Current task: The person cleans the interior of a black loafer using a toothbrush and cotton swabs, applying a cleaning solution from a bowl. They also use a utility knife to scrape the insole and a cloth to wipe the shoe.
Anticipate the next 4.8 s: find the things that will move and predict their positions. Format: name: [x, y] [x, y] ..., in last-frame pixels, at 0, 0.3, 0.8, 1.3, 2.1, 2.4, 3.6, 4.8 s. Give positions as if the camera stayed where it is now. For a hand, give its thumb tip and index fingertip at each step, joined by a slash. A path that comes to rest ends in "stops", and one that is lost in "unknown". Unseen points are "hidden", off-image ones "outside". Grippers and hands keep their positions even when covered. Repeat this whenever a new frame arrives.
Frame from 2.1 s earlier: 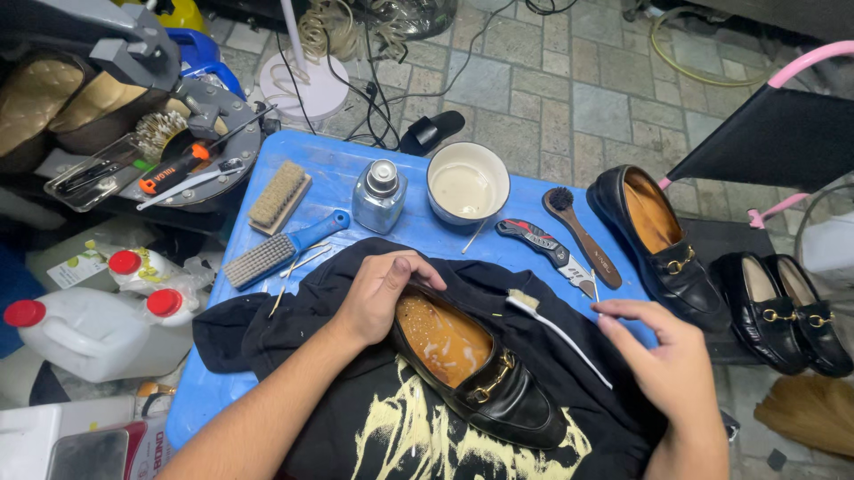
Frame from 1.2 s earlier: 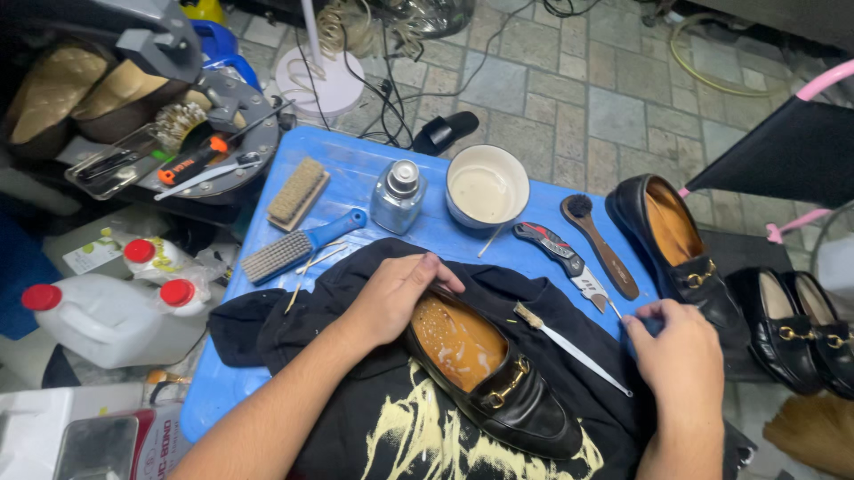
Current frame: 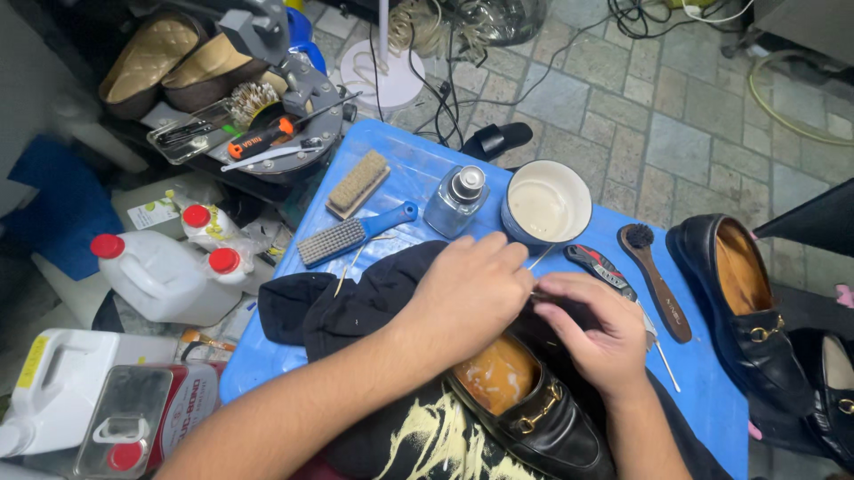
black loafer with gold buckle: [523, 400] [523, 400] [522, 390] [517, 388] [478, 370] [469, 370] stops
white cotton swab: [536, 291] [572, 277] [587, 201] [586, 200] [466, 339] [465, 347] stops
left hand: [517, 296]/[515, 289] [537, 302]/[526, 278] [486, 268]/[502, 306] [489, 267]/[498, 306] stops
right hand: [543, 307]/[547, 286] [593, 294]/[590, 271] [592, 209]/[585, 207] [587, 207]/[593, 200] [483, 364]/[485, 353] [482, 370]/[486, 361] [475, 369]/[483, 366] [478, 363]/[483, 357]

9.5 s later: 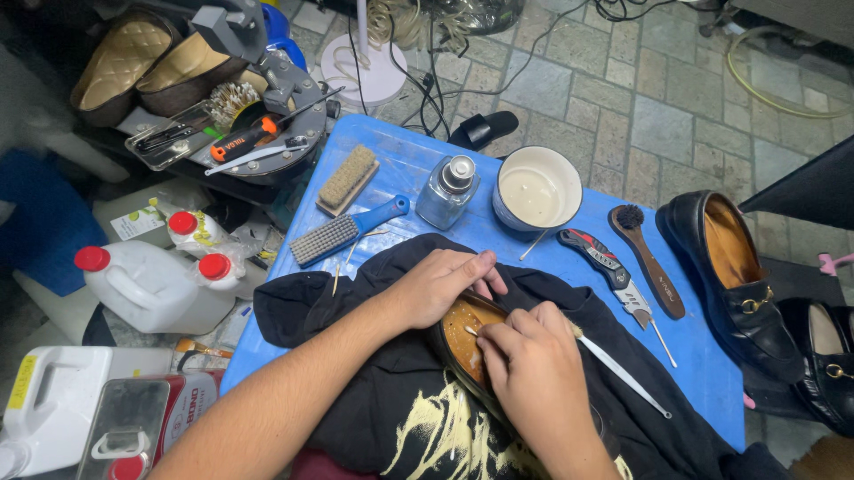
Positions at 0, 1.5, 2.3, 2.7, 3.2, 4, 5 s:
black loafer with gold buckle: [478, 360] [524, 380] [526, 379] [513, 383] [509, 385] [481, 362] [498, 359]
white cotton swab: [474, 332] hidden [634, 342] [510, 323] [508, 333] [466, 322] [726, 356]
black T-shirt with yellow print: [418, 369] [418, 369] [418, 369] [418, 369] [418, 369] [418, 369] [387, 370]
left hand: [488, 254]/[496, 293] [475, 287]/[482, 280] [445, 365]/[505, 291] [444, 364]/[503, 289] [442, 366]/[500, 290] [443, 366]/[500, 290] [438, 344]/[459, 260]
right hand: [485, 347]/[491, 341] [702, 386]/[726, 360] [632, 357]/[634, 342] [521, 345]/[520, 324] [505, 334]/[510, 337] [483, 343]/[489, 338] [665, 427]/[715, 434]

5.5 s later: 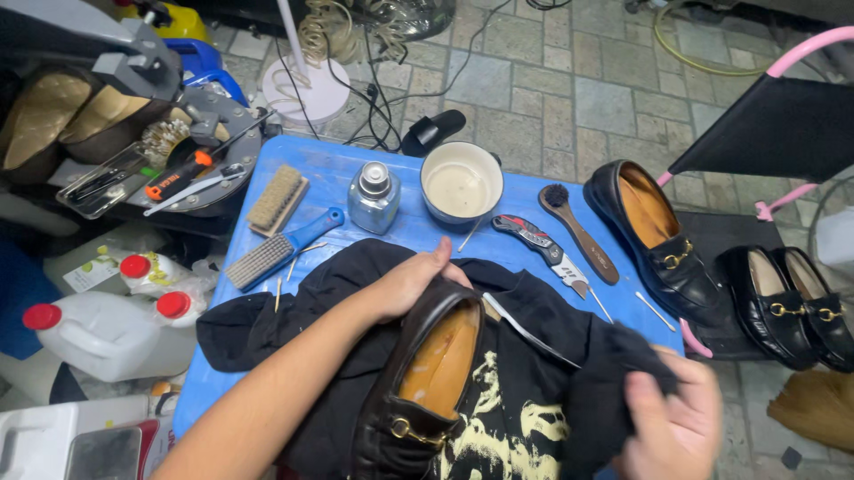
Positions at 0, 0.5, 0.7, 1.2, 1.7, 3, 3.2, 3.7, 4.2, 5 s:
left hand: [446, 241]/[467, 299] [440, 262]/[485, 291] [445, 268]/[479, 290] [454, 285]/[482, 293] [449, 290]/[484, 289] [465, 286]/[477, 295] [465, 286]/[474, 295] [465, 284]/[468, 292] [462, 281]/[470, 294] [462, 283]/[465, 273]
right hand: [639, 374]/[651, 354] [464, 366]/[453, 320] [465, 367]/[443, 323] [465, 386]/[439, 374] [465, 361]/[456, 333] [447, 350]/[446, 337] [445, 356]/[444, 342] [454, 332]/[453, 317] [449, 384]/[446, 366] [474, 361]/[470, 322]

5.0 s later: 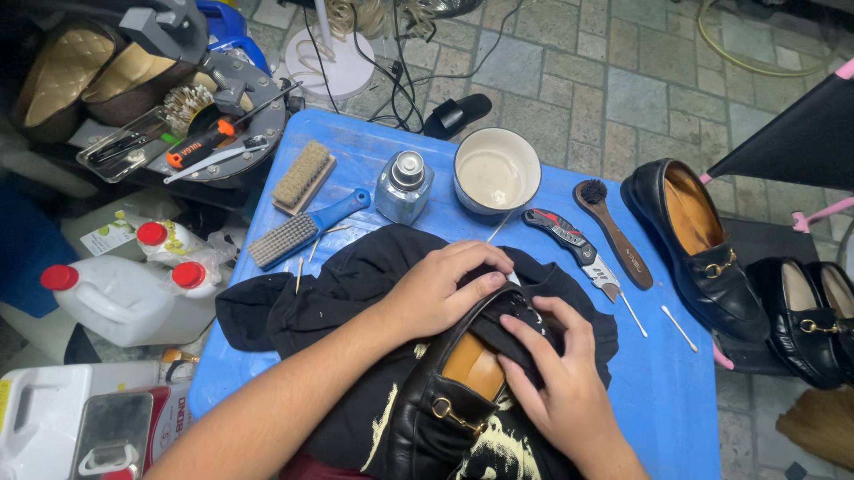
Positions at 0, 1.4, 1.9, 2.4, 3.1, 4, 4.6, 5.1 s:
black loafer with gold buckle: [451, 389] [437, 365] [437, 364] [431, 360] [433, 359] [437, 358] [440, 364] [455, 362]
black T-shirt with yellow print: [394, 364] [386, 387] [374, 388] [358, 383] [374, 381] [392, 386] [390, 386] [417, 395]
left hand: [499, 279]/[501, 269] [384, 390]/[466, 317] [387, 396]/[464, 318] [392, 397]/[466, 318] [390, 393]/[465, 319] [396, 392]/[464, 322] [393, 395]/[461, 326] [395, 392]/[439, 310]
right hand: [504, 360]/[504, 321] [490, 385]/[480, 362] [493, 399]/[490, 370] [453, 433]/[438, 363] [488, 422]/[460, 372] [447, 475]/[465, 367] [516, 444]/[496, 399] [704, 388]/[765, 375]

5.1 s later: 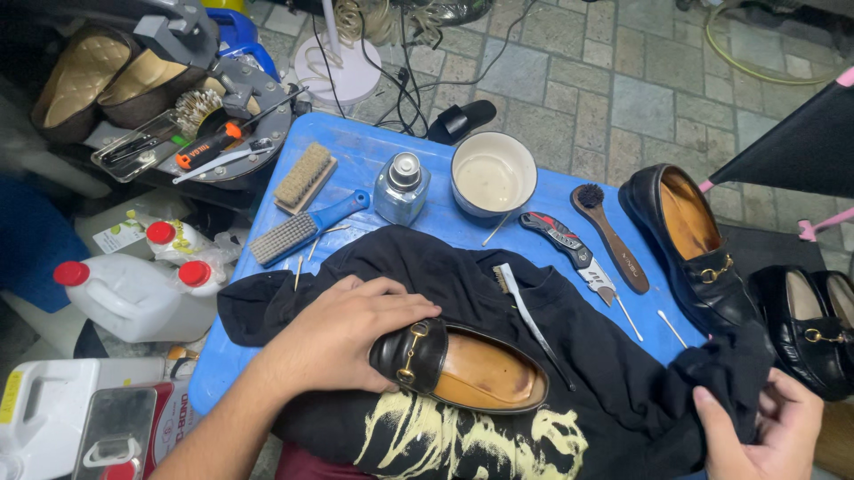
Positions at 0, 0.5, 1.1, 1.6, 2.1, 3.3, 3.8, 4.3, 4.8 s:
black loafer with gold buckle: [447, 363] [437, 349] [459, 354] [458, 365] [457, 366] [519, 379] [499, 371] [491, 368] [492, 367]
black T-shirt with yellow print: [407, 393] [436, 397] [403, 342] stops
white toothbrush: [528, 321] [528, 321] [551, 297] [620, 306] [640, 306] [575, 304] stops
red and black utility knife: [572, 248] [572, 248] [572, 248] [572, 248] [572, 248] [617, 221] [636, 280] [534, 351] [530, 348]
left hand: [387, 392]/[432, 311] [412, 414]/[386, 318] [470, 420]/[414, 302] [457, 334]/[425, 277] [511, 270]/[514, 267] [454, 370]/[504, 270] [436, 345]/[478, 279] [430, 340]/[469, 278] [429, 342]/[472, 276]
right hand: [699, 393]/[760, 381] [632, 369]/[705, 327] [562, 330]/[569, 318] [631, 339]/[635, 331] [638, 333]/[656, 315] [607, 243]/[629, 222] [639, 280]/[645, 250] [506, 352]/[532, 330] [502, 349]/[527, 328]

